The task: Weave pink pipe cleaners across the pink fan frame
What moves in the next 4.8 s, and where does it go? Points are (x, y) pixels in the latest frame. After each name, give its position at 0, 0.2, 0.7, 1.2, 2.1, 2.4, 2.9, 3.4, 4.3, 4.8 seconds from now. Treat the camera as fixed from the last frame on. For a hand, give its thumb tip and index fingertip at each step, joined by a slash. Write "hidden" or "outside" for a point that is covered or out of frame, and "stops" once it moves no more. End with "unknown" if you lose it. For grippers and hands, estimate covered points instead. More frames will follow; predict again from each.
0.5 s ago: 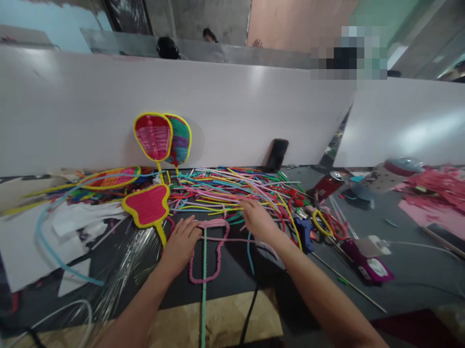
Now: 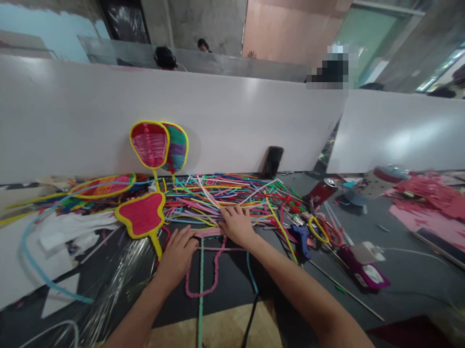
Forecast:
pink fan frame with green stem: (202, 263) (202, 264) (202, 265) (202, 264) (206, 266) (205, 267) (206, 266) (204, 267) (206, 273) (213, 281)
single pink pipe cleaner: (234, 249) (234, 249) (234, 249) (234, 249) (225, 243) (222, 240) (222, 240) (229, 243) (230, 248) (217, 250)
bunch of pink pipe cleaners: (222, 207) (221, 207) (233, 185) (230, 173) (230, 190) stops
left hand: (193, 246)/(198, 246) (193, 246)/(198, 247) (193, 247)/(199, 246) (191, 248)/(200, 246) (198, 248)/(203, 243) (197, 250)/(201, 236) (189, 247)/(191, 248) (186, 241)/(189, 243) (188, 246)/(192, 246) (194, 249)/(200, 243)
right hand: (220, 221)/(221, 208) (224, 220)/(222, 210) (240, 191)/(237, 188) (237, 177)/(235, 171) (228, 240)/(225, 239) (223, 237)/(222, 237) (225, 240)/(224, 242) (239, 239)/(237, 238) (232, 218)/(224, 214) (212, 260)/(208, 241)

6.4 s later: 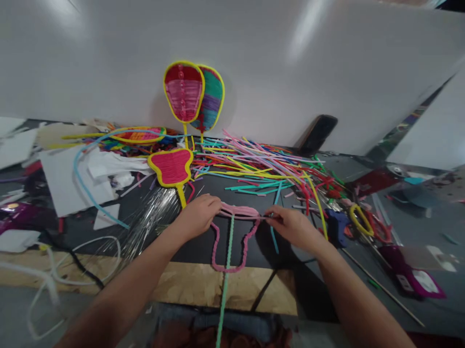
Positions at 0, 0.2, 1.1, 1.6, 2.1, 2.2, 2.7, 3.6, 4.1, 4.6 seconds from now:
single pink pipe cleaner: (251, 218) (253, 215) (237, 211) (237, 212) (237, 212) (237, 211) (232, 214) (230, 212) (229, 212) (225, 206)
left hand: (215, 211)/(221, 212) (215, 208)/(219, 209) (214, 206)/(217, 207) (216, 205)/(211, 207) (219, 210)/(225, 209) stops
right hand: (269, 219)/(265, 217) (278, 216)/(275, 212) (242, 213)/(238, 212) (242, 215)/(240, 216) (242, 215)/(240, 215) (245, 216)/(242, 213) (240, 212)/(240, 214) (240, 211)/(239, 215) (238, 211)/(237, 214) (231, 206)/(229, 209)

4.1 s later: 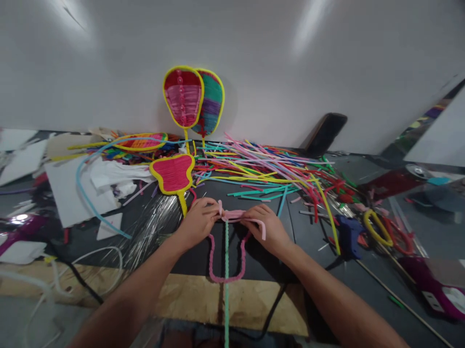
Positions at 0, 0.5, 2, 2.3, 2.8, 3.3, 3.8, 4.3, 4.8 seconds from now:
single pink pipe cleaner: (232, 220) (228, 214) (226, 214) (226, 214) (226, 211) (228, 211) (227, 214) (225, 213) (224, 209)
left hand: (217, 214)/(224, 214) (219, 215)/(225, 216) (221, 213)/(225, 215) (222, 214)/(225, 215) (223, 215)/(229, 216) (227, 218)/(229, 214) (226, 214)/(230, 215) (219, 208)/(220, 209) (220, 209)/(221, 209)
right hand: (241, 219)/(240, 222) (234, 214)/(232, 216) (231, 215)/(230, 217) (231, 216)/(231, 218) (228, 216)/(226, 212) (230, 214)/(229, 218) (232, 214)/(229, 218) (243, 211)/(241, 213) (233, 211)/(228, 207)

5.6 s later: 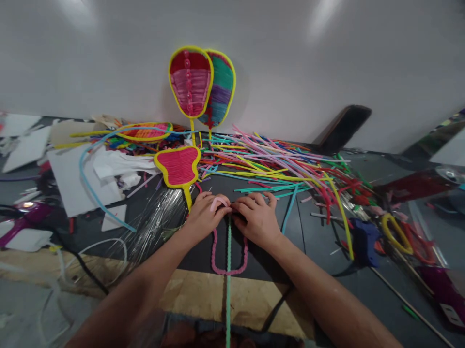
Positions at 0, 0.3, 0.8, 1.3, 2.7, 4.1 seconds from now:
single pink pipe cleaner: (228, 206) (233, 209) (234, 214) (231, 208) (233, 208) (232, 212)

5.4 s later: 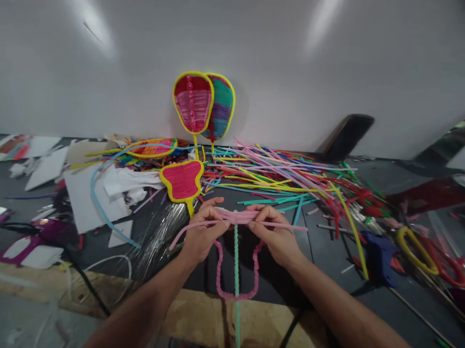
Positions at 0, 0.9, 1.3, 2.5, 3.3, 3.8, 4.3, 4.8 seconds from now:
pink fan frame with green stem: (236, 254) (235, 244) (234, 242) (237, 241) (229, 251) (223, 247) (223, 247) (227, 248)
single pink pipe cleaner: (235, 222) (232, 216) (231, 214) (232, 212) (224, 221) (215, 221) (216, 220) (220, 221)
left hand: (228, 222)/(220, 226) (223, 218)/(214, 222) (220, 213)/(210, 215) (204, 213)/(206, 188) (234, 227)/(234, 216) (227, 222)/(225, 222) (229, 222)/(226, 222) (233, 222)/(232, 223)
right hand: (250, 222)/(258, 227) (256, 213)/(261, 219) (260, 212)/(266, 214) (265, 211)/(273, 212) (257, 219)/(264, 220) (261, 212)/(259, 213) (262, 211)/(264, 213) (264, 219)/(262, 210)

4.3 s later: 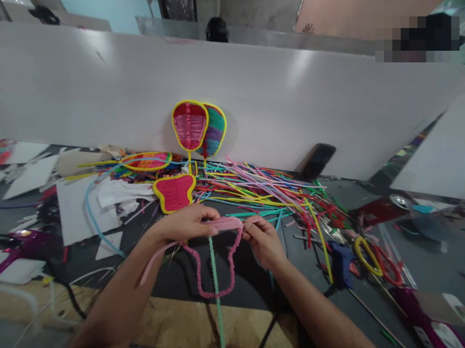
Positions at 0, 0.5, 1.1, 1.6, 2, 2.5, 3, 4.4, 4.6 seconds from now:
pink fan frame with green stem: (212, 255) (216, 256) (210, 252) (214, 254) (216, 256) (226, 259) (231, 268) (231, 280) (231, 280)
single pink pipe cleaner: (207, 231) (211, 231) (205, 227) (209, 231) (210, 231) (221, 230) (224, 237) (223, 249) (223, 249)
left hand: (218, 232)/(216, 233) (221, 232)/(221, 233) (213, 229)/(212, 229) (218, 231)/(217, 233) (220, 233)/(220, 234) (214, 235)/(224, 215) (213, 242)/(221, 227) (200, 242)/(194, 241) (199, 245)/(196, 237)
right hand: (246, 223)/(248, 225) (247, 230)/(246, 222) (253, 220)/(249, 218) (242, 225)/(239, 235) (243, 225)/(239, 229) (244, 228)/(239, 232) (240, 238)/(237, 217) (230, 253)/(226, 245) (230, 254)/(225, 247)

